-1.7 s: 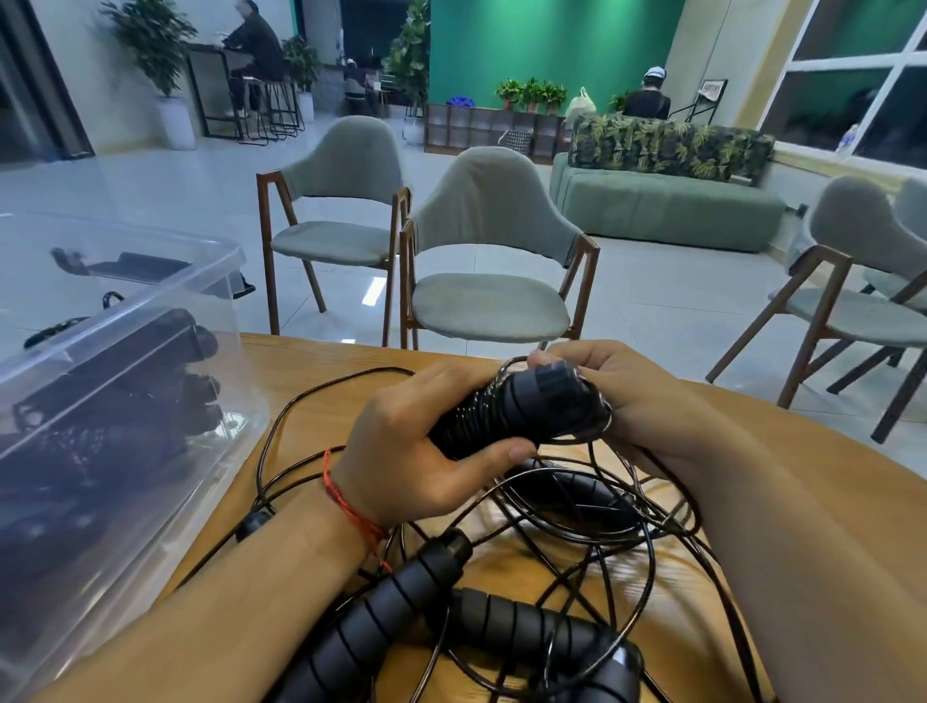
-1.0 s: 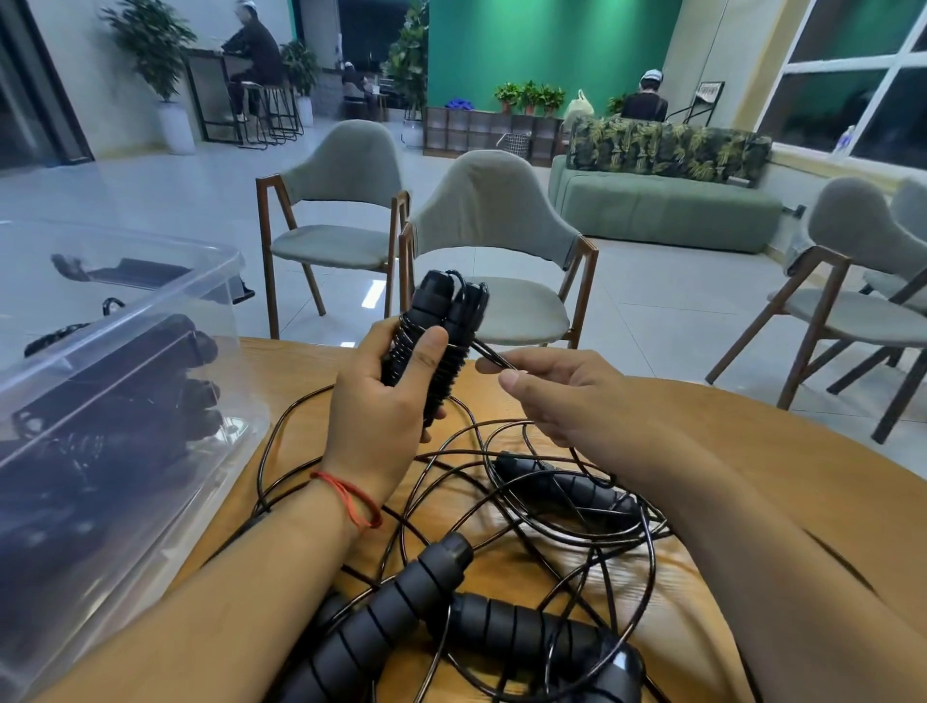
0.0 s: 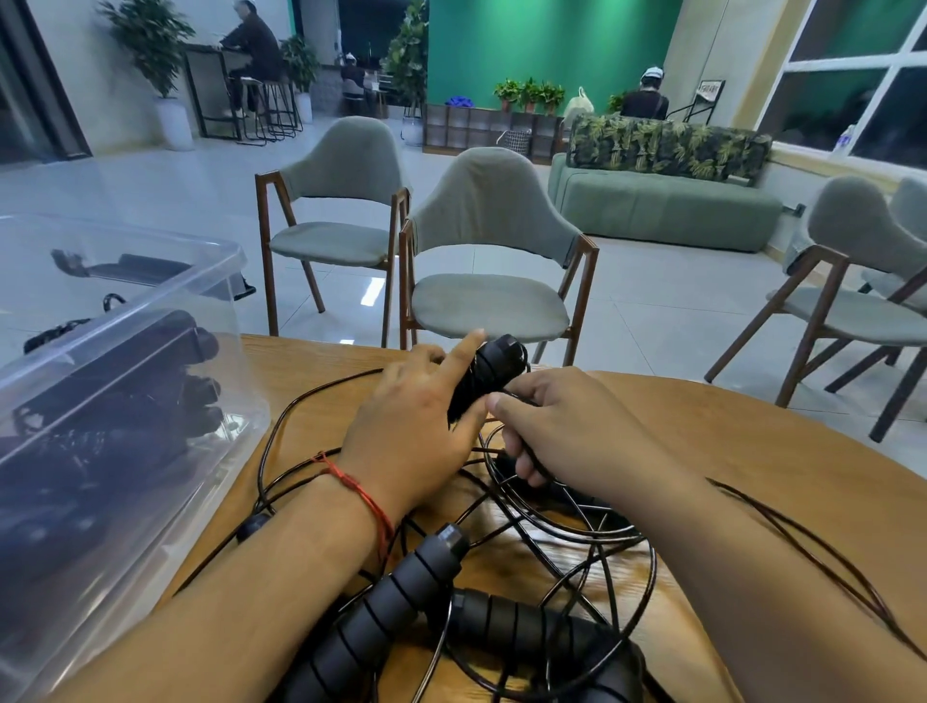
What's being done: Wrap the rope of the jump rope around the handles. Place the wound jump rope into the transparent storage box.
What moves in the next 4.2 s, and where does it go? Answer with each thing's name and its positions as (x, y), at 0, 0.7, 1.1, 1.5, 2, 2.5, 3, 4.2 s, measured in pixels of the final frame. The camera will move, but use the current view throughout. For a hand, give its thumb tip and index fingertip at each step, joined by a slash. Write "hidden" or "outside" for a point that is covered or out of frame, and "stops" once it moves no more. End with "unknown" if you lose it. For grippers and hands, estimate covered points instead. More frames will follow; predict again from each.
black jump rope, wound bundle: (485, 374) (477, 368) (467, 381) (459, 361) (437, 344) (459, 344) (463, 340) hidden
left hand: (484, 397)/(474, 321) (490, 386)/(458, 315) (463, 359)/(496, 354) (461, 347)/(467, 337) (445, 323)/(447, 319) (473, 316)/(479, 309) (495, 375)/(480, 312) outside
right hand: (490, 397)/(484, 417) (509, 364)/(493, 355) (500, 387)/(484, 365) (497, 375)/(505, 348) (492, 362)/(480, 333) (492, 385)/(484, 331) (494, 371)/(482, 327) outside

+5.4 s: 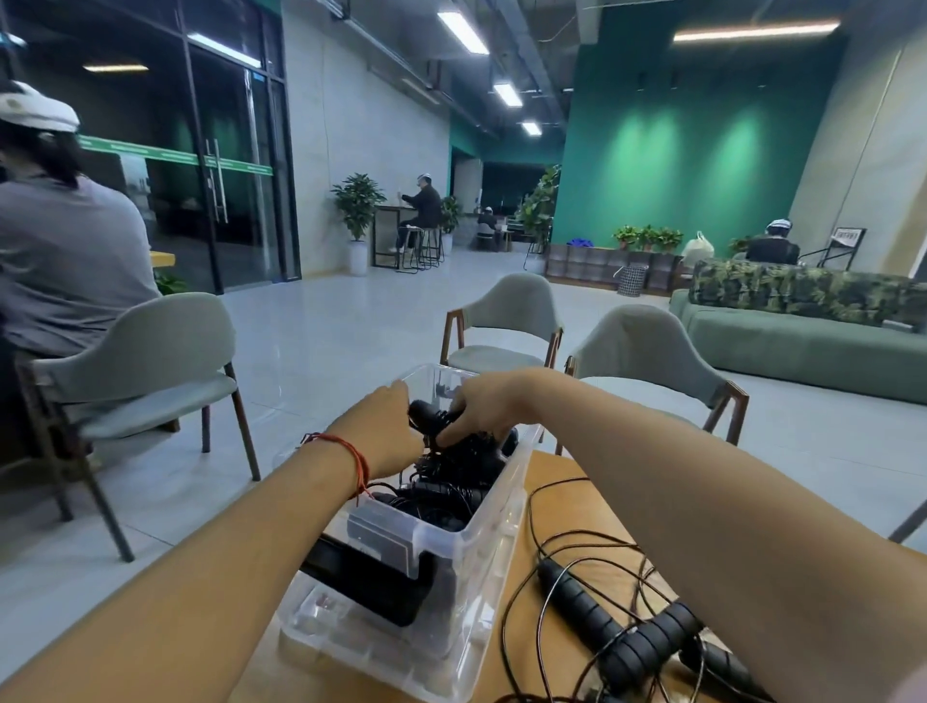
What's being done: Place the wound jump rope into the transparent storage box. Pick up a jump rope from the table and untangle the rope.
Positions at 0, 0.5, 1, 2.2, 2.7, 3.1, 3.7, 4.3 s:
black jump rope, wound bundle: (452, 428) (453, 446) (457, 450) hidden (479, 457) (479, 457) (479, 457) hidden
black jump rope with foam handles: hidden hidden hidden (728, 676) (728, 676) (728, 676) (707, 594) (748, 534)
left hand: (413, 440)/(410, 411) (435, 431)/(426, 431) (450, 455)/(435, 463) (684, 482)/(666, 473) (664, 670)/(656, 655) outside (707, 515)/(699, 518) (831, 374)/(785, 383)
right hand: (438, 440)/(460, 436) (439, 436)/(452, 430) (475, 471)/(476, 457) (758, 457)/(724, 458) outside/(912, 697) outside (848, 667)/(778, 579) (859, 440)/(848, 449)

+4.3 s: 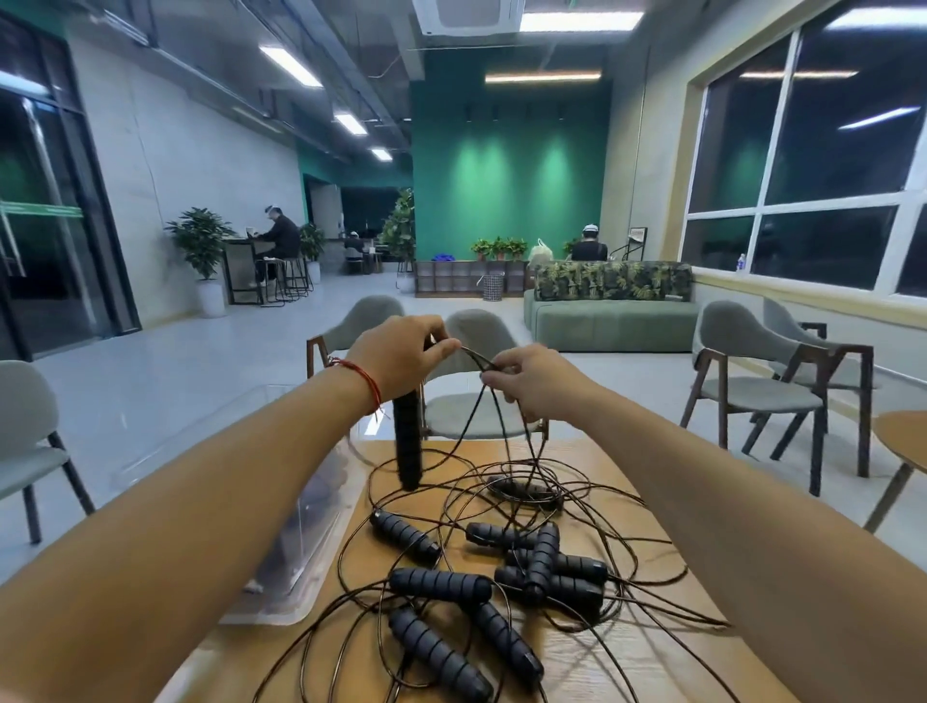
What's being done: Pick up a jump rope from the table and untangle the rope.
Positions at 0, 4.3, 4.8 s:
black jump rope with foam handles: (485, 449) (527, 527) (532, 530)
left hand: (458, 339)/(446, 349) (490, 489)/(490, 474) unknown
right hand: (482, 372)/(483, 378) (498, 290)/(490, 289) (502, 286)/(497, 288)

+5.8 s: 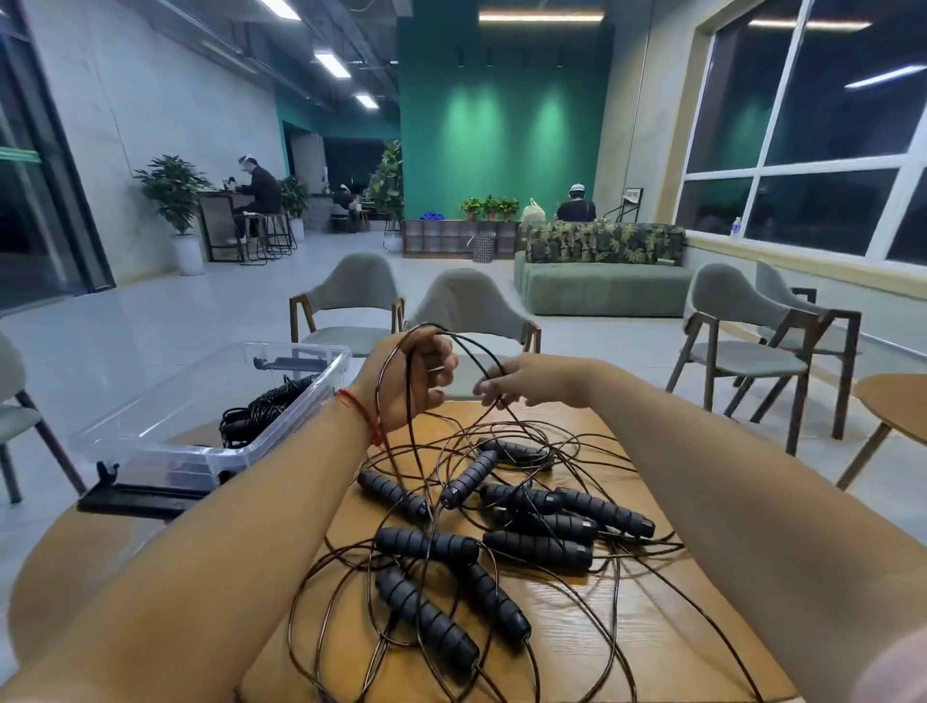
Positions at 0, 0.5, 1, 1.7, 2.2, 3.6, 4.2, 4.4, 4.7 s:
black jump rope with foam handles: (521, 496) (519, 485) (509, 440) (504, 417) (484, 413) (479, 474) (514, 470) (527, 475) (489, 474)
black jump rope with foam handles: (604, 513) (604, 513) (593, 506) (576, 478) (542, 457) (555, 501) (542, 456) (558, 456) (532, 459)
left hand: (443, 333)/(450, 351) (516, 393)/(517, 355) (481, 267)/(500, 292) (528, 302)/(542, 314) (503, 270)/(514, 283) (490, 212)/(503, 222) (498, 372)/(519, 368) (499, 377)/(510, 374) (496, 399)/(513, 388)
right hand: (480, 387)/(481, 395) (469, 256)/(470, 269) (477, 261)/(467, 286) (499, 223)/(499, 244) (493, 271)/(481, 266) (464, 317)/(459, 342) (504, 209)/(496, 227) (505, 214)/(495, 228) (502, 217)/(493, 234)

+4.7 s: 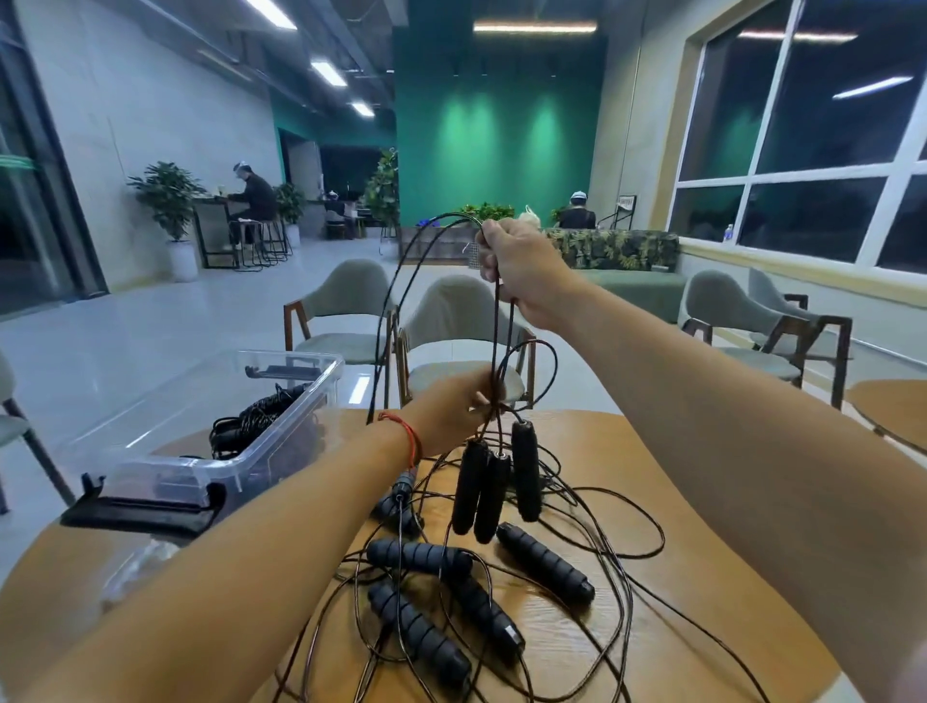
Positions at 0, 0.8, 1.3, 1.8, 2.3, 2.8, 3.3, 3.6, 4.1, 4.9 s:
black jump rope with foam handles: (482, 486) (503, 513) (506, 518) (516, 519) (505, 495) (525, 513) (520, 512) (520, 513) (513, 479) (379, 385)
black jump rope with foam handles: (526, 470) (513, 426) (492, 381) (449, 339) (455, 422) (380, 305) (472, 363) (472, 406) (478, 429) (488, 467)
left hand: (489, 409)/(506, 397) (471, 369)/(476, 396) (439, 364)/(445, 379) (408, 356)/(424, 367) (458, 367)/(451, 387) (332, 335)/(352, 336) (415, 361)/(418, 377) (458, 385)/(452, 398) (527, 393)/(533, 412) (345, 324)/(347, 333)
right hand: (494, 227)/(485, 244) (514, 263)/(504, 283) (528, 286)/(516, 298) (546, 288)/(538, 295) (518, 256)/(517, 273) (523, 271)/(512, 281) (523, 266)/(510, 278) (518, 266)/(505, 276) (515, 191)/(505, 195) (574, 254)/(566, 245)

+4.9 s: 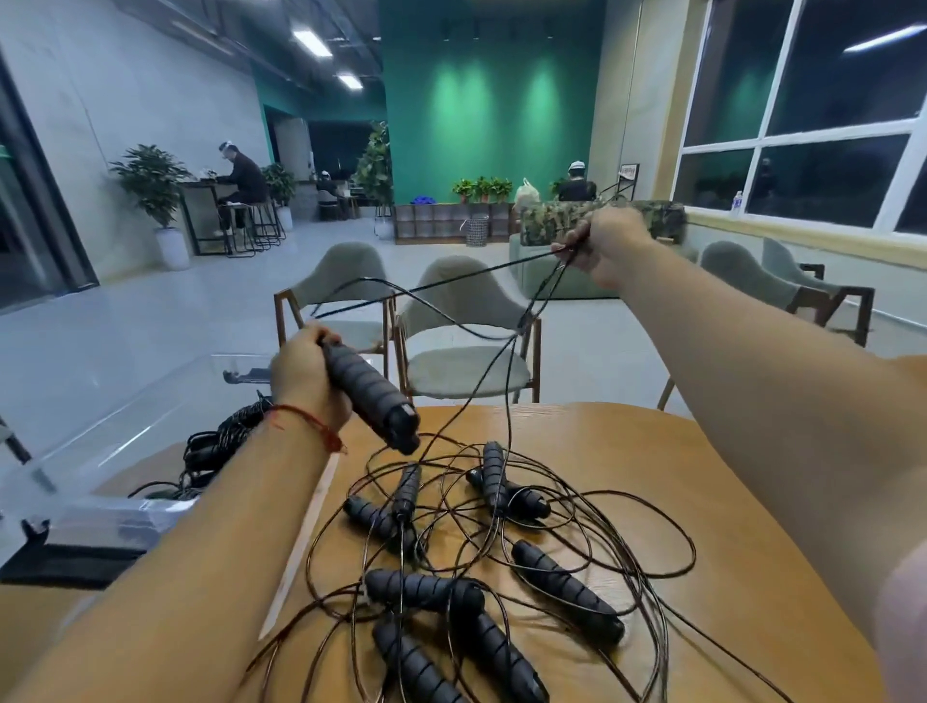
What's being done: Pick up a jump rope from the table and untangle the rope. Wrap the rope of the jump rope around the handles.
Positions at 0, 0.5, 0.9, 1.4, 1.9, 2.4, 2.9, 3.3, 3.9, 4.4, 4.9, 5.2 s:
black jump rope with foam handles: (369, 394) (382, 436) (399, 441) (428, 482) (448, 438) (451, 440) (459, 411) (471, 398) (468, 403) (458, 401) (418, 390) (424, 391)
left hand: (326, 325)/(328, 336) (365, 340)/(371, 350) (354, 368)/(363, 371) (413, 394)/(428, 406) (424, 399)/(431, 389) (439, 404)/(438, 392) (444, 389)/(449, 378) (471, 426)/(461, 379) (456, 434)/(453, 391) (448, 432)/(445, 409) (440, 407)/(443, 392) (442, 405)/(454, 398)
right hand: (591, 232)/(582, 222) (525, 318)/(529, 322) (516, 361)/(526, 353) (460, 393)/(460, 426) (444, 405)/(440, 404) (451, 406)/(452, 400) (459, 396)/(465, 388) (472, 386)/(479, 383) (471, 385)/(474, 386) (484, 373)/(475, 378) (466, 401)/(466, 418) (450, 411)/(445, 423)

